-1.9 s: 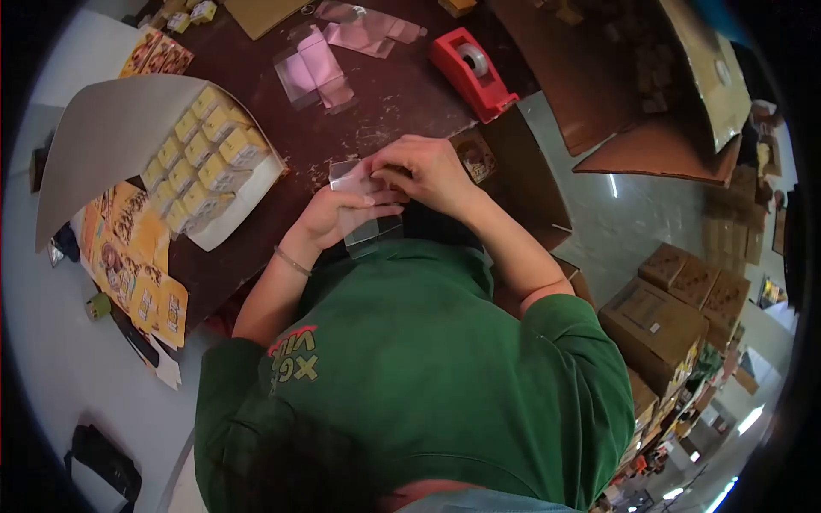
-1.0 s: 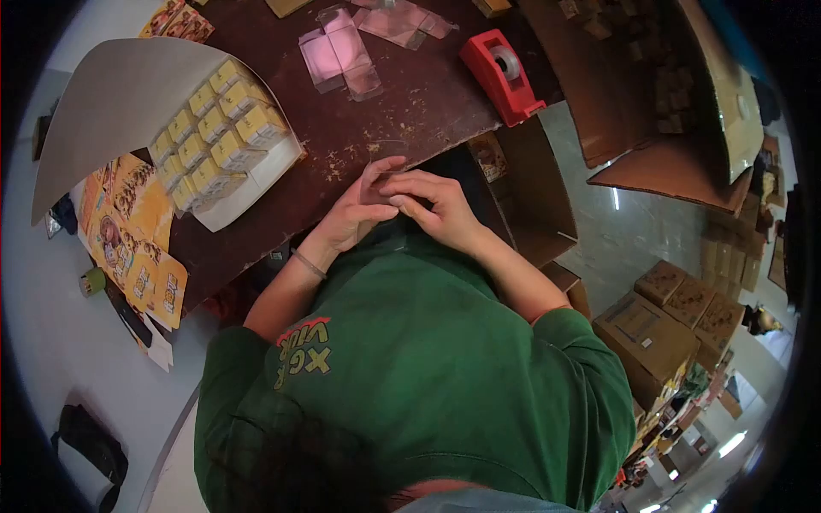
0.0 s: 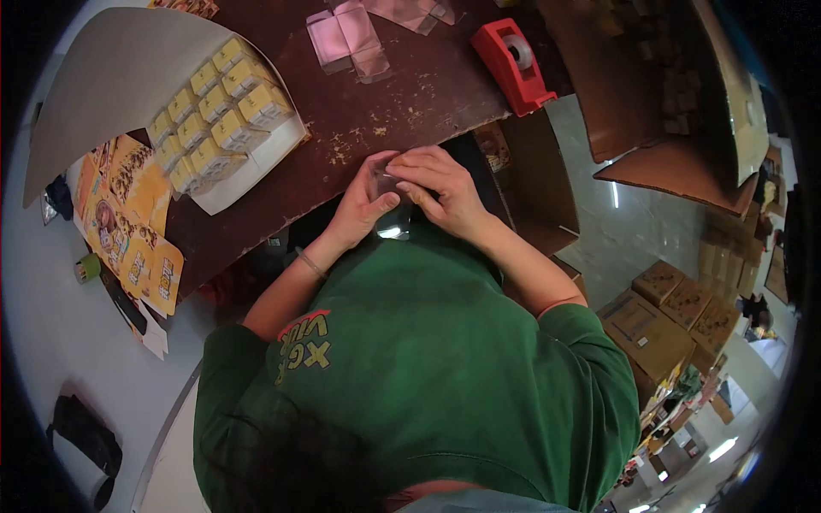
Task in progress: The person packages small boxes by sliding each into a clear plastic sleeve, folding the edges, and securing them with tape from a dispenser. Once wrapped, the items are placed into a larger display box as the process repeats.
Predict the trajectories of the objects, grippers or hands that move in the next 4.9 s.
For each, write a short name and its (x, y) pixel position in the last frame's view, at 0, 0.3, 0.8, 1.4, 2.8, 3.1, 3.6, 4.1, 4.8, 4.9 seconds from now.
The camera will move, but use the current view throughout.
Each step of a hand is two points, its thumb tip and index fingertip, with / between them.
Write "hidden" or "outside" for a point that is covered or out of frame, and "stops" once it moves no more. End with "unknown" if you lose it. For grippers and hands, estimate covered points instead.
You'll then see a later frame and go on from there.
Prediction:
clear plastic sleeve: (391, 205) (382, 170) (384, 143) (373, 80) (445, 153) (396, 68) (397, 100) (405, 116) (388, 101) (386, 102)
small orange-yellow printed box: outside outside outside outside (421, 92) (510, 100) (417, 103) (370, 117) (390, 115) (389, 116)
left hand: (400, 197)/(393, 151) (400, 188)/(391, 129) (393, 152)/(385, 85) (356, 76)/(359, 48) (436, 116)/(430, 63) (338, 56)/(376, 50) (340, 77)/(358, 52) (358, 97)/(380, 71) (389, 116)/(368, 79) (391, 116)/(370, 79)
right hand: (403, 189)/(395, 171) (399, 173)/(390, 157) (399, 141)/(399, 116) (386, 79)/(408, 19) (451, 124)/(438, 52) (572, 111)/(523, 52) (429, 136)/(443, 76) (401, 159)/(389, 129) outside outside

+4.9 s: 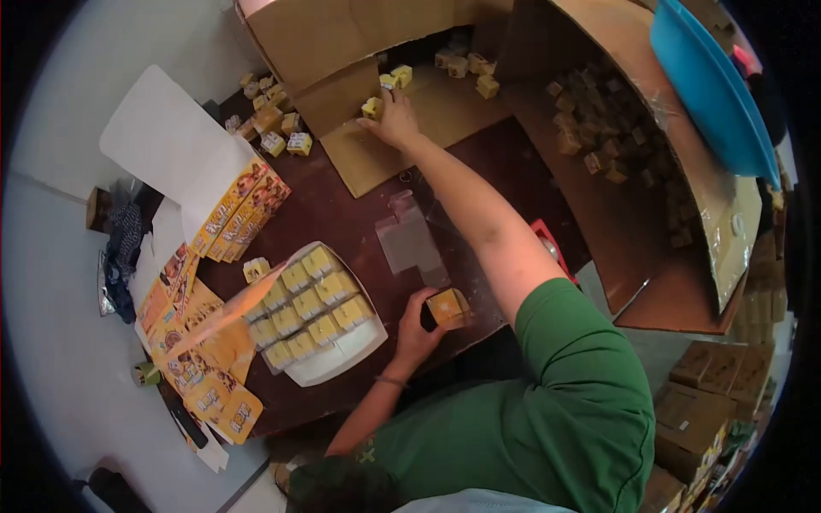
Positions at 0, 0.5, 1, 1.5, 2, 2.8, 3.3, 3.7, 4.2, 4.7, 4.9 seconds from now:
clear plastic sleeve: (448, 309) (448, 311) (451, 320) (446, 321) (448, 329) (447, 340) (465, 324) (493, 299) (535, 298) (531, 300) (525, 300)
small orange-yellow printed box: (445, 307) (443, 305) (447, 324) (447, 329) hidden hidden hidden hidden hidden hidden hidden
small yellow and white box: (372, 109) (414, 114) (455, 256) (469, 291) (448, 329) (448, 341) (466, 323) (495, 298) (536, 297) (532, 300) (527, 299)
strip of clear tape: hidden hidden hidden hidden hidden hidden hidden hidden (573, 282) (539, 312) (529, 307)
left hand: (452, 319)/(434, 290) (447, 320)/(434, 289) (448, 332)/(438, 305) (449, 336)/(439, 307) (451, 340)/(441, 308) (447, 345)/(445, 311) (465, 347)/(449, 310) (501, 309)/(507, 278) (545, 303)/(546, 285) (536, 289)/(539, 275) (531, 294)/(534, 282)
right hand: (362, 122)/(384, 91) (415, 111)/(408, 96) (449, 271)/(457, 235) (468, 301)/(465, 269) (453, 322)/(448, 309) (448, 332)/(448, 324) (457, 344)/(471, 309) (555, 295)/(561, 276) (580, 293)/(577, 294) (541, 317)/(542, 299) (533, 309)/(539, 284)

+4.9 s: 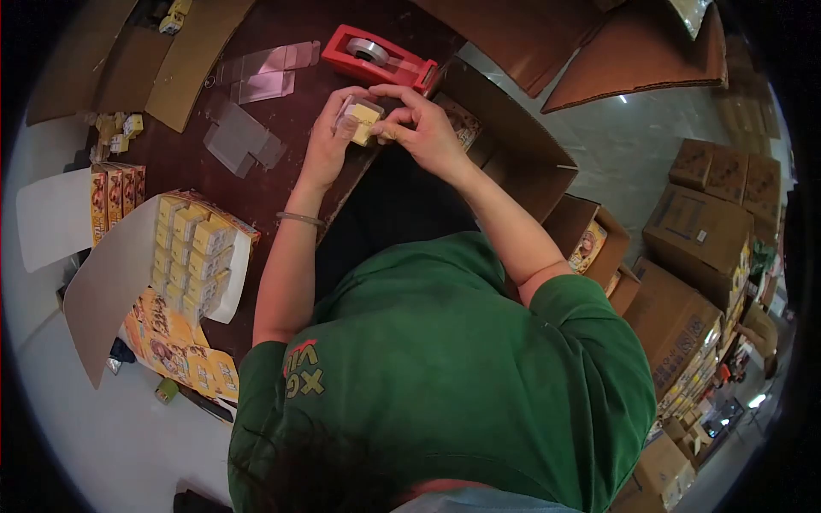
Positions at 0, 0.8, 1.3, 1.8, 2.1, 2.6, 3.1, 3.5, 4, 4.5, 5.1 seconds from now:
clear plastic sleeve: (361, 122) (368, 111) (373, 106) (347, 118) (344, 120) (225, 260) (213, 309) (209, 316) (196, 279) (196, 288) (203, 282)
small yellow and white box: (361, 121) hidden hidden hidden hidden (232, 248) (211, 310) (208, 318) (194, 278) (195, 289) (199, 283)
open display box of yellow packs: (198, 256) (198, 256) (198, 256) (198, 256) (198, 256) (198, 256) (209, 242) (204, 241) (177, 231) stops
strip of clear tape: hidden (407, 61) (430, 88) (393, 133) (363, 128) hidden hidden hidden hidden hidden hidden
left hand: (357, 112)/(365, 95) (377, 107)/(381, 78) (381, 100)/(389, 77) (340, 108)/(347, 88) (345, 109)/(346, 91) (207, 303)/(203, 292) (194, 324)/(190, 302) (195, 330)/(190, 300) (176, 318)/(171, 293) (149, 275)/(138, 270) (230, 306)/(224, 300)
right hand: (373, 128)/(373, 95) (416, 68)/(422, 59) (436, 85)/(430, 89) (395, 128)/(391, 132) (367, 137)/(374, 133) (250, 263)/(210, 237) (229, 309)/(194, 305) (223, 303)/(198, 291) (215, 270)/(196, 257) (211, 286)/(199, 271) (255, 93)/(261, 46)

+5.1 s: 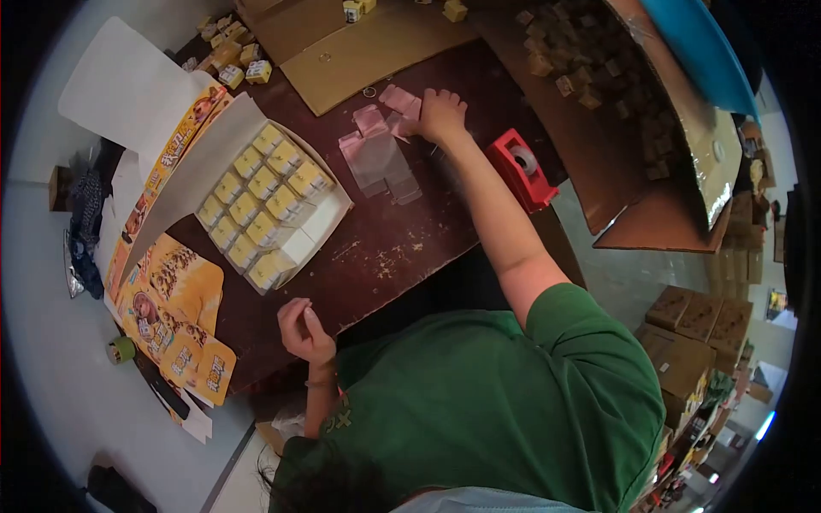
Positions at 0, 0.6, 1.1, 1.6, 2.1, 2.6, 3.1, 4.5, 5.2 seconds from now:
clear plastic sleeve: (410, 112) (405, 195) (406, 273) (412, 307) (417, 317) (431, 301) (430, 289) (440, 122) (426, 182)
left hand: (306, 308)/(301, 299) (424, 222)/(424, 171) (386, 274)/(407, 244) (406, 278)/(425, 266) (413, 291)/(425, 281) (432, 309)/(434, 277) (445, 308)/(425, 249) (409, 83)/(435, 91) (403, 143)/(423, 145)
right hand: (405, 131)/(429, 96) (439, 186)/(448, 165) (442, 254)/(440, 243) (446, 304)/(441, 298) (434, 294)/(422, 288) (439, 285)/(432, 273) (452, 294)/(443, 282) (549, 41)/(557, 36) (485, 97)/(482, 75)

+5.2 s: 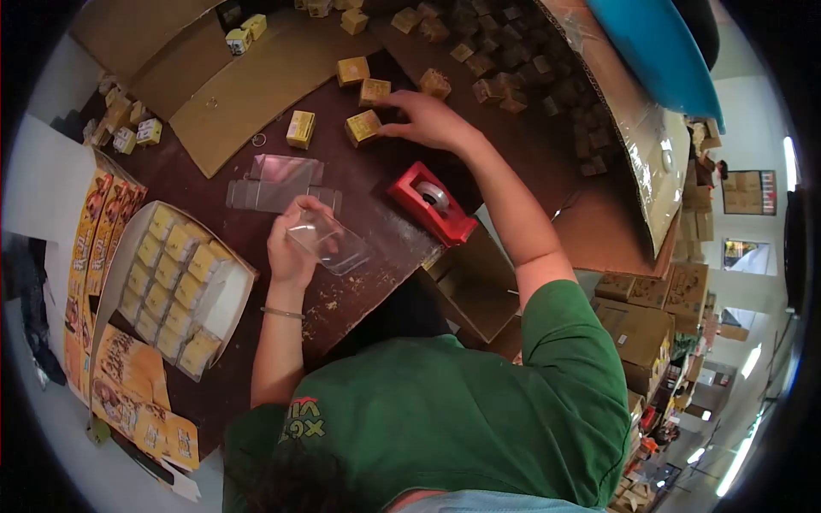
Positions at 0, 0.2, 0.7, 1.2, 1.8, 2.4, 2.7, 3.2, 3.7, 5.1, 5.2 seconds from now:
clear plastic sleeve: (327, 241) (338, 300) (354, 343) (361, 346) (321, 297) (351, 325) (335, 339) (315, 231) (316, 228) (340, 294) (337, 295)
small orange-yellow printed box: (363, 127) (352, 135) (348, 293) (338, 293) (336, 283) (314, 335) (340, 365) (312, 232) (312, 231) hidden hidden
small yellow and white box: (239, 41) (239, 41) (239, 41) (239, 41) (239, 41) (239, 41) (239, 41) (239, 36) (306, 88) (335, 289) (334, 292)
left hand: (291, 211)/(315, 206) (298, 254)/(327, 257) (314, 281)/(359, 289) (315, 306)/(358, 288) (255, 300)/(261, 259) (295, 324)/(291, 286) (332, 360)/(336, 304) (327, 246)/(297, 219) (326, 245)/(297, 221) (343, 305)/(323, 273) (336, 308)/(321, 271)
right hand: (385, 128)/(381, 100) (349, 149)/(344, 119) (388, 325)/(345, 267) (353, 321)/(341, 269) (358, 314)/(343, 262) (347, 371)/(323, 347) (360, 365)/(342, 363) (239, 46)/(230, 29) (311, 99)/(298, 68) (339, 288)/(329, 276) (328, 284)/(321, 274)

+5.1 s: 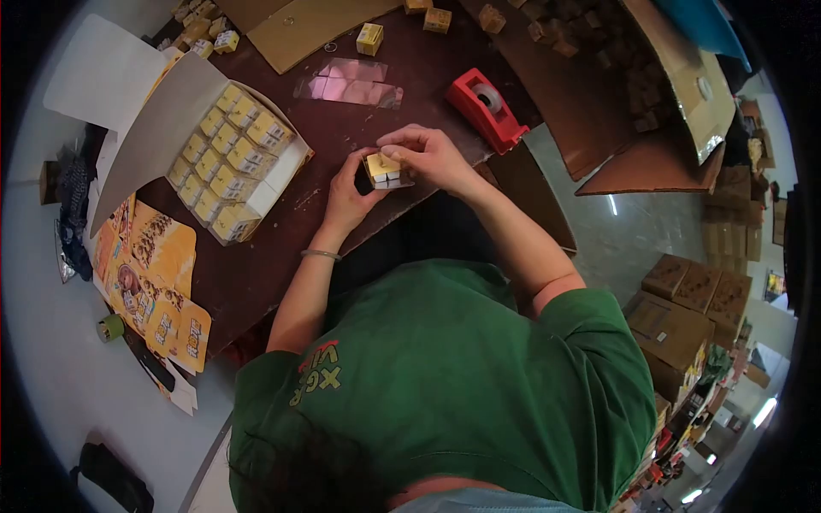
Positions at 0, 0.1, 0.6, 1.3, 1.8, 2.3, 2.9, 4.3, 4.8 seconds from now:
clear plastic sleeve: (389, 171) (385, 171) (379, 172) (380, 180) (406, 163) (461, 150) (484, 146) (465, 140) (486, 152)
small orange-yellow printed box: hidden hidden hidden hidden hidden hidden hidden (465, 140) (486, 152)
small yellow and white box: (385, 168) (383, 168) (373, 166) (376, 182) (412, 163) (486, 146) (519, 141) hidden hidden
left hand: (390, 189)/(375, 153) (382, 181)/(373, 148) (379, 167)/(381, 140) (380, 187)/(375, 148) (407, 196)/(388, 158) (469, 154)/(474, 132) (493, 150)/(496, 133) (456, 137)/(461, 113) (488, 153)/(499, 138)
right hand: (388, 155)/(381, 148) (379, 155)/(373, 148) (407, 194)/(389, 182) (375, 171)/(376, 160) (401, 175)/(412, 149) (519, 128)/(520, 121) (535, 136)/(535, 137) (482, 158)/(496, 116) (503, 122)/(505, 129)

